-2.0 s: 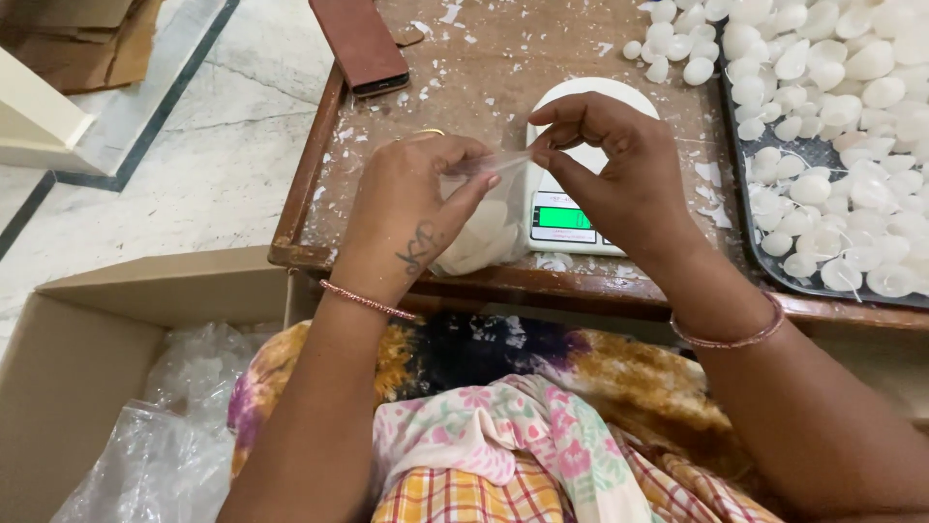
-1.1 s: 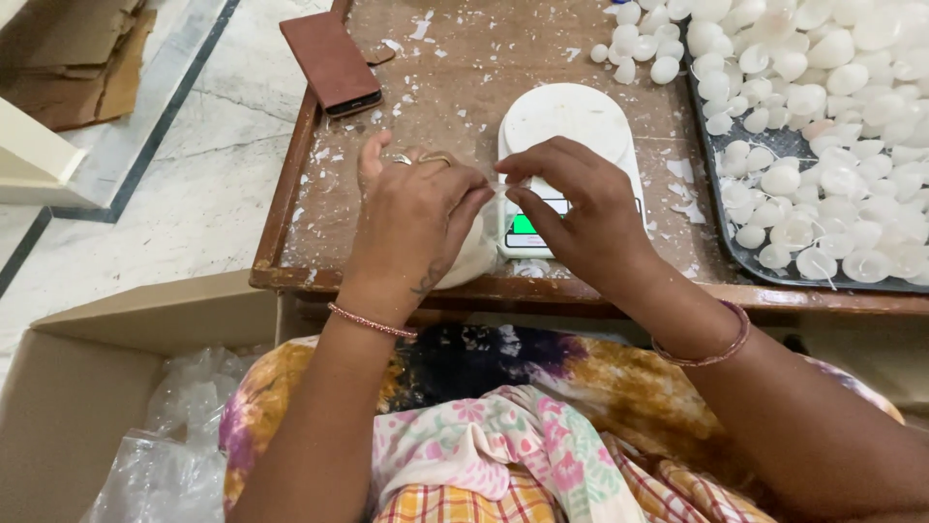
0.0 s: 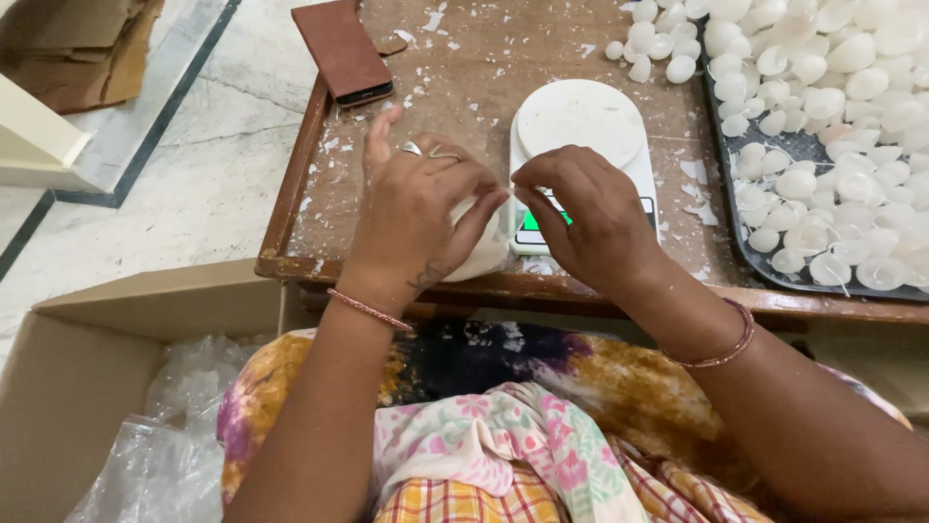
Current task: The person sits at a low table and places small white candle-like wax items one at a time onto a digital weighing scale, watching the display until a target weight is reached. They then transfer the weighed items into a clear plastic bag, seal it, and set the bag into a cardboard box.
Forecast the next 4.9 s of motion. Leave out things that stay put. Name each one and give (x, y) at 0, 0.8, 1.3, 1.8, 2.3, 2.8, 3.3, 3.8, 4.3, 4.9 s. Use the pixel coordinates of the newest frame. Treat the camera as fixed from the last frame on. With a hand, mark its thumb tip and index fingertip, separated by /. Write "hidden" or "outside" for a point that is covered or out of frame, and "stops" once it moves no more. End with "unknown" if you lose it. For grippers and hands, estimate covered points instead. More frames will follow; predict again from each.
clear zip bag filled with wax pieces: (482, 241) (474, 238) (475, 238) (478, 238) (465, 236) (471, 239) (474, 241) (470, 238) (466, 232) (456, 235)
left hand: (500, 189)/(489, 188) (486, 199)/(477, 196) (488, 202)/(481, 194) (486, 203)/(474, 194) (451, 200)/(444, 198) (468, 206)/(457, 202) (476, 208)/(462, 206) (468, 202)/(457, 195) (453, 219)/(445, 195) (452, 238)/(469, 223)
right hand: (522, 192)/(528, 177) (512, 200)/(514, 190) (512, 202)/(519, 195) (513, 203)/(521, 200) (507, 205)/(513, 199) (500, 208)/(506, 202) (495, 207)/(502, 203) (501, 204)/(510, 200) (503, 197)/(516, 179) (498, 285)/(484, 210)

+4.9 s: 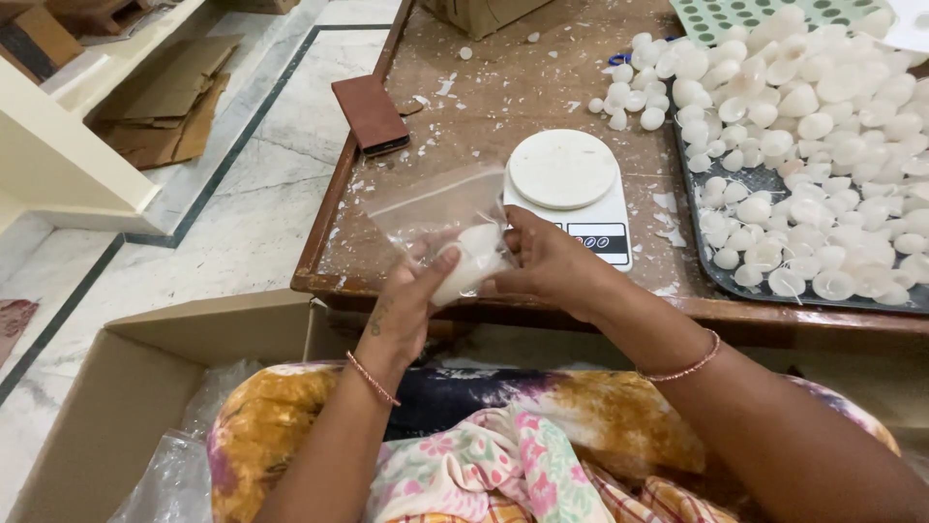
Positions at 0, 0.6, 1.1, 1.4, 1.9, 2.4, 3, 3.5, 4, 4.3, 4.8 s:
clear zip bag filled with wax pieces: (453, 244) (470, 475) outside (596, 479) outside outside outside (918, 481) (842, 463) stops
left hand: (449, 243)/(464, 236) (396, 381)/(500, 388) (523, 453)/(538, 423) (570, 478)/(568, 424) (772, 430)/(765, 373) outside outside/(833, 483) outside/(799, 481) (374, 370)/(378, 367) (216, 417)/(194, 410) (275, 451)/(243, 423)
right hand: (486, 283)/(476, 226) (530, 369)/(506, 316) (587, 468)/(563, 395) (594, 461)/(576, 394) (814, 425)/(811, 365) outside outside/(870, 458) outside/(858, 477) (786, 429)/(784, 419) (609, 293)/(617, 249) (588, 279)/(601, 231)

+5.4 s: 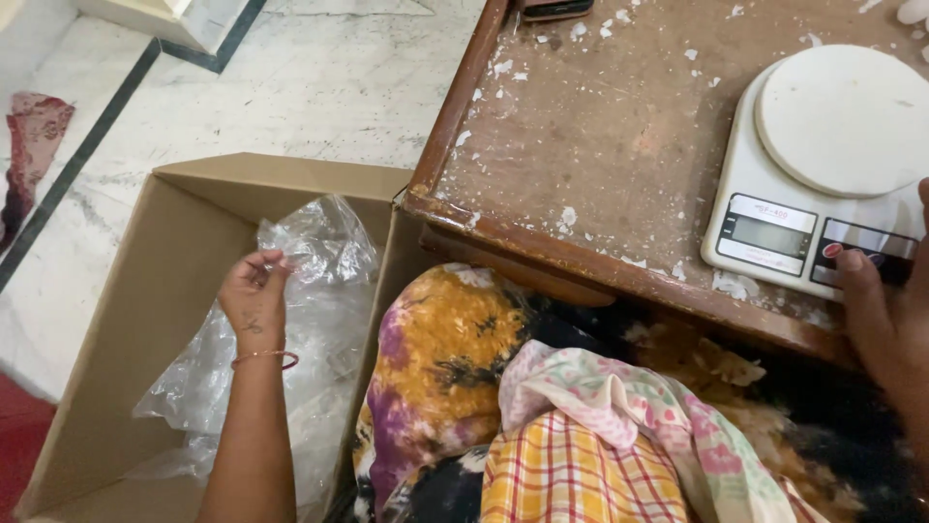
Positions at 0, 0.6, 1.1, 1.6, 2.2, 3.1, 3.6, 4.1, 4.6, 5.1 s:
empty clear zip bag: (319, 247) (587, 320) (677, 322) (647, 311) (673, 278) (654, 286) (623, 305) (628, 305) (654, 288) (694, 241)
left hand: (287, 262)/(281, 255) (533, 311)/(514, 307) (659, 301)/(652, 242) (573, 239)/(556, 207) (721, 379)/(700, 345) (654, 365)/(635, 325) (401, 444)/(384, 349) unknown
right hand: (845, 253)/(923, 200) (830, 341)/(820, 227) (728, 339)/(724, 328) (725, 335)/(717, 336) (709, 344)/(716, 345) (720, 317)/(722, 318) (706, 316)/(726, 332) (711, 319)/(702, 315) (723, 302)/(740, 313) (735, 283)/(768, 285)

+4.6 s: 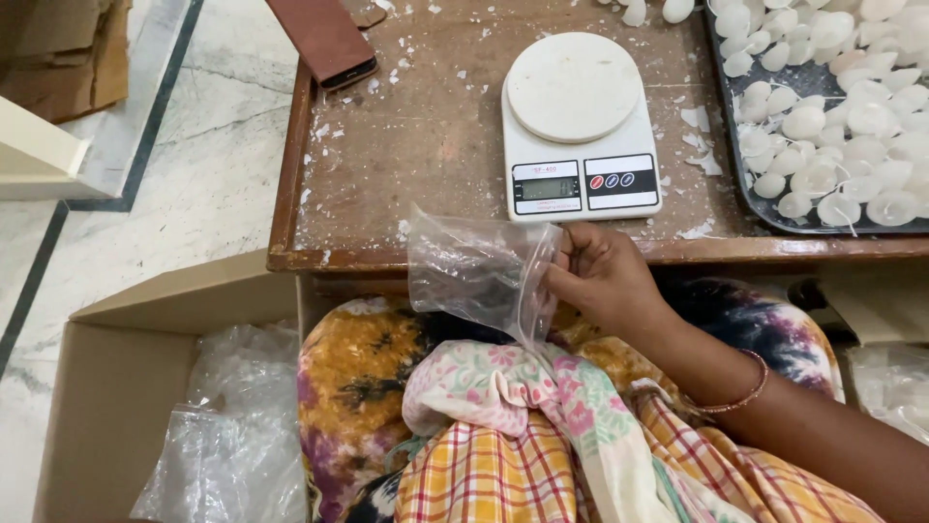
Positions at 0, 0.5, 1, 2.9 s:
empty clear zip bag: (482, 276) (469, 232) (355, 161) (363, 192)
left hand: (260, 509)/(234, 348) (465, 279)/(457, 246) (374, 211)/(381, 191) (414, 212)/(417, 180)
right hand: (540, 270)/(554, 274) (533, 253)/(555, 246) (594, 220)/(604, 192) outside

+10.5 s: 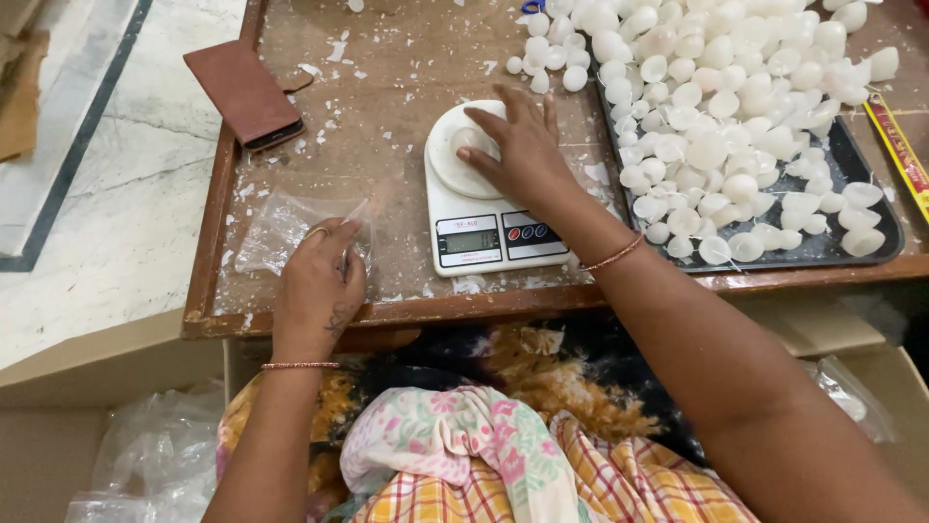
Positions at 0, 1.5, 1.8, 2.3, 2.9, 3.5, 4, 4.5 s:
white cone-shaped wax piece: hidden hidden hidden hidden (711, 116) (503, 159) (510, 160) (492, 173)
right hand: (460, 158)/(465, 120) (510, 129)/(501, 102) (516, 136)/(506, 129) (633, 93)/(620, 67) (702, 142)/(738, 99) (516, 177)/(498, 138) (504, 180)/(513, 138) (634, 118)/(651, 85)

